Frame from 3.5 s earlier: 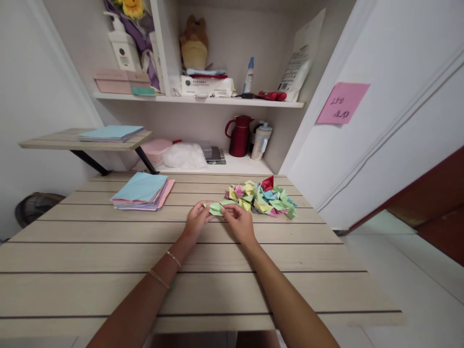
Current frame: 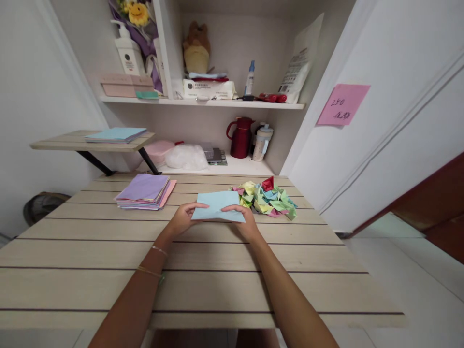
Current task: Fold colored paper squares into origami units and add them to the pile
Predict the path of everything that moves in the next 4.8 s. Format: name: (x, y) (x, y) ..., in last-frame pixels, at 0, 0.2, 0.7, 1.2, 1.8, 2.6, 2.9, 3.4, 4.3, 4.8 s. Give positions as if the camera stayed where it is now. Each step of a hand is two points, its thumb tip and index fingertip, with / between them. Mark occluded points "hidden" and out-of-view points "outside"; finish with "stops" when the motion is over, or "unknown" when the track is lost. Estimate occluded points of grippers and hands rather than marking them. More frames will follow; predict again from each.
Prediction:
light blue paper square: (218, 206) (217, 204) (215, 200) (210, 210) (212, 215) (219, 207) (221, 215) (217, 216) (211, 201) (223, 202)
left hand: (207, 219)/(208, 209) (210, 213)/(208, 212) (210, 207)/(203, 197) (202, 203)/(203, 205) (207, 204)/(207, 211) (212, 209)/(211, 211) (211, 209)/(215, 209) (215, 217)/(216, 210) (216, 213)/(214, 207) (221, 224)/(217, 205)
right hand: (226, 217)/(223, 211) (226, 210)/(225, 211) (227, 209)/(236, 193) (214, 237)/(212, 209) (222, 223)/(214, 212) (224, 212)/(224, 210) (224, 216)/(225, 214) (220, 223)/(220, 218) (229, 208)/(234, 202) (228, 208)/(228, 207)

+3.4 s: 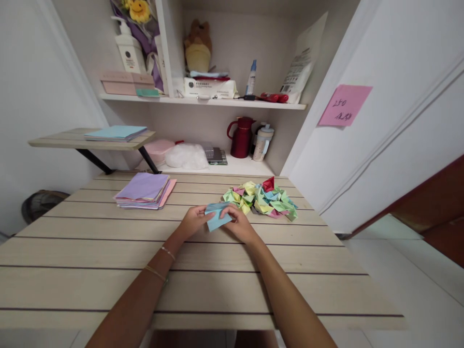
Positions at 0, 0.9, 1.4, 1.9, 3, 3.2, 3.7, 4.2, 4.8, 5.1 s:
light blue paper square: (218, 217) (211, 201) (224, 202) (223, 209) (219, 208) (220, 209) (222, 202) (232, 213) (215, 217) (212, 211)
left hand: (215, 217)/(216, 210) (216, 213)/(214, 207) (221, 224)/(217, 205) (218, 225)/(219, 220) (213, 210)/(203, 202) (216, 211)/(209, 206) (214, 209)/(213, 209) (215, 215)/(223, 219) (211, 210)/(210, 207) (207, 207)/(203, 204)
right hand: (220, 224)/(220, 218) (229, 208)/(234, 202) (228, 209)/(229, 208) (229, 210)/(230, 209) (222, 215)/(223, 215) (221, 216)/(222, 215) (230, 207)/(230, 210) (231, 210)/(226, 211) (229, 208)/(227, 198) (218, 229)/(213, 212)

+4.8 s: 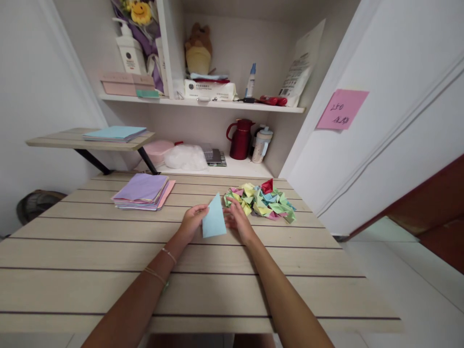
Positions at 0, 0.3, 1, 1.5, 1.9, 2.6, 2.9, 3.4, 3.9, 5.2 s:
light blue paper square: (214, 218) (211, 213) (217, 207) (212, 206) (215, 210) (212, 212) (215, 219) (220, 219) (216, 217) (214, 214)
left hand: (210, 211)/(209, 209) (206, 209)/(202, 205) (216, 216)/(214, 211) (211, 211)/(204, 198) (213, 211)/(211, 204) (214, 215)/(213, 205) (215, 224)/(217, 206) (214, 217)/(216, 208) (211, 211)/(210, 212) (209, 207)/(214, 210)
right hand: (228, 209)/(226, 200) (217, 231)/(212, 214) (223, 213)/(226, 212) (224, 213)/(223, 213) (223, 214)/(220, 215) (221, 215)/(221, 218) (220, 218)/(223, 206) (228, 214)/(222, 210) (223, 217)/(222, 211) (216, 223)/(217, 220)

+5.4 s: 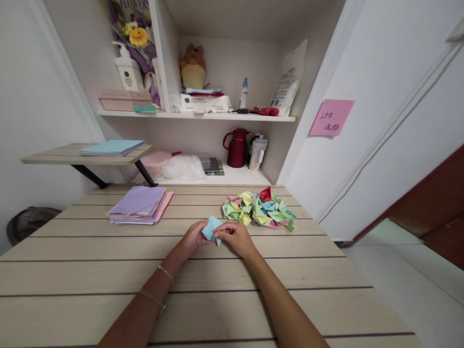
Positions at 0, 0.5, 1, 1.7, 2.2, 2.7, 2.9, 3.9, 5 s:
light blue paper square: (212, 228) (210, 228) (215, 240) (223, 237) (225, 238) (216, 228) (217, 226) (220, 229) (219, 231)
left hand: (211, 223)/(215, 221) (209, 224)/(211, 224) (215, 232)/(219, 231) (220, 249)/(220, 217) (222, 243)/(218, 237) (210, 223)/(207, 221) (210, 224)/(209, 218) (216, 231)/(219, 231) (217, 234)/(220, 231)
right hand: (215, 236)/(215, 233) (215, 237)/(216, 234) (220, 230)/(219, 230) (227, 221)/(227, 223) (225, 222)/(226, 223) (219, 230)/(218, 224) (216, 238)/(215, 223) (226, 223)/(223, 212) (223, 224)/(219, 214)

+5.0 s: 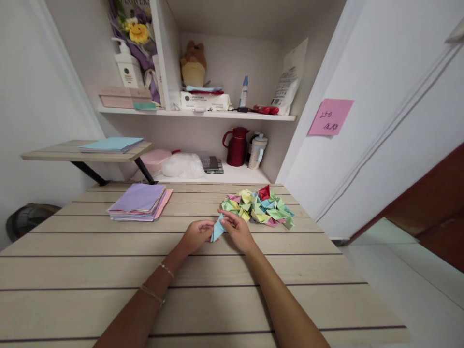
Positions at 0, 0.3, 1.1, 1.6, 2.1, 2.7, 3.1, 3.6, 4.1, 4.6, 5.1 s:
left hand: (217, 230)/(219, 228) (217, 232)/(218, 231) (214, 229)/(213, 229) (215, 229)/(215, 227) (213, 228)/(215, 223) (215, 228)/(215, 221) (213, 226)/(212, 220) (215, 224)/(212, 217) (210, 220)/(208, 219) (216, 228)/(215, 222) (214, 225)/(209, 222)
right hand: (222, 221)/(218, 211) (222, 222)/(220, 212) (220, 223)/(224, 222) (217, 226)/(219, 231) (218, 229)/(217, 229) (221, 226)/(216, 215) (223, 222)/(217, 218) (221, 222)/(220, 218) (219, 224)/(219, 224) (222, 222)/(221, 221) (220, 222)/(217, 220)

